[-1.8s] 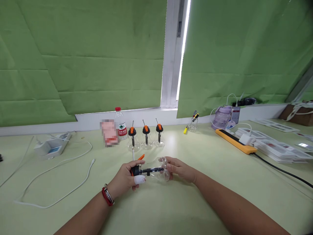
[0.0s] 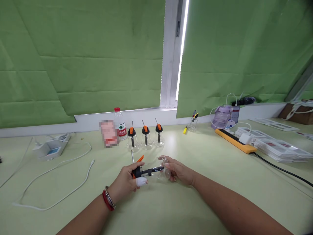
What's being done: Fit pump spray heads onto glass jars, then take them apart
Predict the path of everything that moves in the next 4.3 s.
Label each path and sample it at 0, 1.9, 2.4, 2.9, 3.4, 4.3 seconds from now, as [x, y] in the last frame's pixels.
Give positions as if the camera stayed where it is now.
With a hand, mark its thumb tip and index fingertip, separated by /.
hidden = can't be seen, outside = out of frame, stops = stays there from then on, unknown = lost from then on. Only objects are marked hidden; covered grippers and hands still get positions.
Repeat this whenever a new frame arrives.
clear glass jar: [158, 170] hidden [177, 144] [170, 149] [139, 181] [137, 201]
black pump cap with metal spout: [136, 172] hidden [178, 132] [171, 136] [134, 164] [138, 170]
orange trigger lever: [140, 159] hidden [178, 129] [172, 133] [143, 166] [150, 170]
black pump tube: [155, 170] hidden [177, 141] [170, 146] [162, 158] [137, 198]
left hand: [148, 180]/[145, 164] [141, 169]/[137, 153] [142, 169]/[138, 154] [142, 169]/[139, 155] [144, 172]/[133, 149] [147, 170]/[146, 170]

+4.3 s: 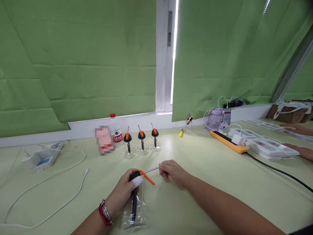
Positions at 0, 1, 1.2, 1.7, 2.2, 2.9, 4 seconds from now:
clear glass jar: [134, 210] [134, 206] [133, 206] [134, 206] [134, 206] [133, 206] [150, 176]
orange trigger lever: [146, 176] [146, 176] [146, 176] [146, 176] [146, 176] [145, 175] [133, 162]
black pump tube: [134, 206] [134, 203] [133, 203] [134, 202] [134, 202] [133, 202] [149, 176]
left hand: [143, 177]/[142, 176] [140, 172]/[140, 177] [140, 172]/[139, 177] [140, 172]/[139, 177] [139, 171]/[138, 177] [139, 170]/[138, 177] [136, 169]/[136, 171]
right hand: [159, 164]/[161, 175] [157, 168]/[158, 168] [157, 166]/[159, 170] [157, 169]/[159, 168] [157, 166]/[159, 167] [158, 168]/[159, 166] [163, 159]/[158, 169]

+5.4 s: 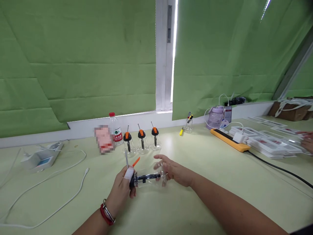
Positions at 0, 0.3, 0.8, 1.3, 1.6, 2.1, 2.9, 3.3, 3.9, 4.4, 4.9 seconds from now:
clear glass jar: [154, 176] [154, 176] [155, 177] [161, 154] [180, 148] [187, 147] stops
black pump cap with metal spout: [132, 179] [132, 179] [133, 179] [125, 174] [127, 175] [130, 176] [139, 172] [142, 171] [145, 171] stops
orange trigger lever: [135, 162] [136, 162] [136, 161] [127, 158] [129, 159] [132, 160] [145, 189] [148, 186] [154, 184] stops
black pump tube: [151, 177] [149, 176] [151, 175] [140, 165] [144, 167] [147, 169] [154, 170] stops
left hand: [133, 167]/[136, 177] [133, 165]/[137, 178] [135, 166]/[138, 177] [126, 163]/[131, 171] [129, 164]/[132, 172] [132, 165]/[136, 173] [145, 180]/[142, 165] [148, 177]/[145, 169] [149, 176]/[150, 179] stops
right hand: [161, 170]/[154, 158] [161, 191]/[150, 170] [163, 191]/[150, 166] [171, 159]/[163, 155] [183, 156]/[181, 142] [183, 152]/[190, 130] [156, 169]/[156, 176] [159, 171]/[156, 169] stops

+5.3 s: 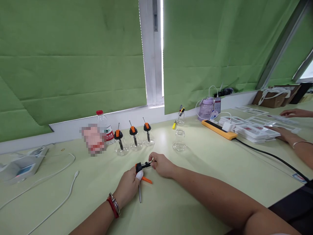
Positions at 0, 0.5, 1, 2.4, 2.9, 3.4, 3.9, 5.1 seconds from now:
black pump cap with metal spout: [138, 168] [138, 167] [138, 168] [126, 165] stops
orange trigger lever: [146, 180] [146, 179] [146, 179] [126, 169] stops
black pump tube: [148, 164] [148, 164] [148, 164] [162, 156] [164, 156] [165, 155] [166, 153] [164, 163]
left hand: [142, 171]/[143, 176] [142, 169]/[142, 176] [141, 169]/[142, 175] [148, 197]/[151, 203] [147, 166]/[149, 168] [143, 185]/[145, 186] [145, 164]/[149, 164] [155, 157]/[159, 157]
right hand: [152, 164]/[149, 163] [153, 164]/[149, 161] [153, 163]/[149, 161] [164, 155]/[164, 157] [164, 153]/[165, 156] [164, 152]/[165, 155] [165, 150]/[167, 154] [168, 166]/[167, 162]

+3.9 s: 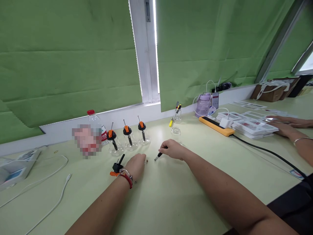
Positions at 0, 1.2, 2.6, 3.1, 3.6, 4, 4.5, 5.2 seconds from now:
black pump cap with metal spout: [117, 168] [117, 168] [131, 180] [134, 177] [133, 178] [133, 178] [133, 177] [132, 176]
orange trigger lever: [113, 174] [113, 174] [127, 189] [128, 185] [126, 187] [126, 186] [125, 182] [123, 179]
black pump tube: [161, 153] [160, 164] [154, 162] stops
left hand: [140, 165]/[144, 165] [149, 157]/[154, 158] [133, 192]/[132, 166] [130, 185]/[136, 179] [124, 188]/[135, 179] [128, 193]/[137, 178] [137, 181]/[133, 183] [136, 180]/[135, 178]
right hand: [160, 150]/[162, 153] [163, 167]/[162, 162] [143, 187]/[148, 188] [144, 182]/[147, 184] [143, 185]/[143, 178] [142, 182]/[141, 175] [142, 180]/[142, 172] [141, 178]/[139, 167]

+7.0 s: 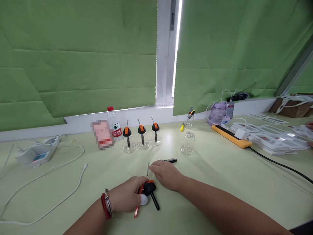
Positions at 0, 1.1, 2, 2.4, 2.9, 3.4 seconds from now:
black pump cap with metal spout: [149, 188] [165, 152] [123, 155] [112, 161] [110, 164] [104, 167]
orange trigger lever: [138, 201] [139, 163] [138, 169] [138, 169] [138, 169] hidden
glass jar with black and orange spray head: [156, 135] [156, 135] [156, 135] [156, 135] [158, 134] [146, 195]
left hand: [146, 200]/[148, 195] [141, 168]/[138, 168] [124, 161]/[122, 148] [113, 165]/[113, 161] [116, 165]/[113, 159] [151, 196]/[142, 155]
right hand: [154, 171]/[149, 172] [162, 152]/[165, 151] [157, 168]/[155, 153] [156, 138]/[156, 124] [157, 129]/[154, 123] [139, 186]/[135, 170]

